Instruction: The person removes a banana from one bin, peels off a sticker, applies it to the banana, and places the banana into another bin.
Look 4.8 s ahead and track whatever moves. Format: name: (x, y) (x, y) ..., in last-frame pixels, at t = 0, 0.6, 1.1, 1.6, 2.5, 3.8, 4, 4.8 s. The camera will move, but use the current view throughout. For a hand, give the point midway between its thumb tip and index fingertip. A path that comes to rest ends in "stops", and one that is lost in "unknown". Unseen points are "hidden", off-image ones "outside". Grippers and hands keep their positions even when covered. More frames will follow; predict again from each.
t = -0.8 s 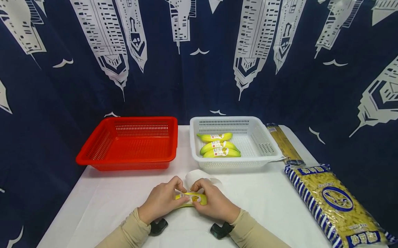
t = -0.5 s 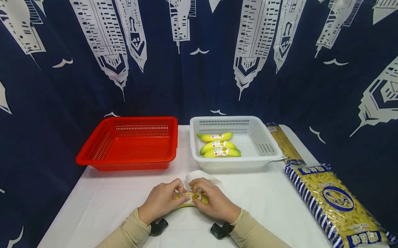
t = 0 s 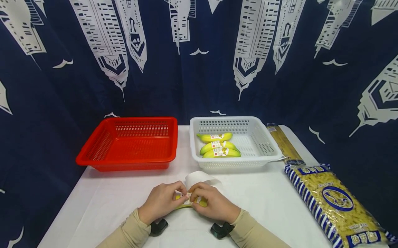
yellow-green banana: (190, 201) (189, 201) (189, 201) (189, 200) (189, 200) (229, 190) (235, 167) hidden
white printed sticker: (188, 196) (190, 198) (190, 197) (191, 198) (191, 198) (231, 188) (237, 166) hidden
left hand: (190, 197) (191, 197) (191, 196) (190, 197) (188, 201) (201, 159) (201, 159) unknown
right hand: (196, 203) (195, 201) (197, 199) (199, 199) (199, 198) (247, 192) (253, 171) unknown

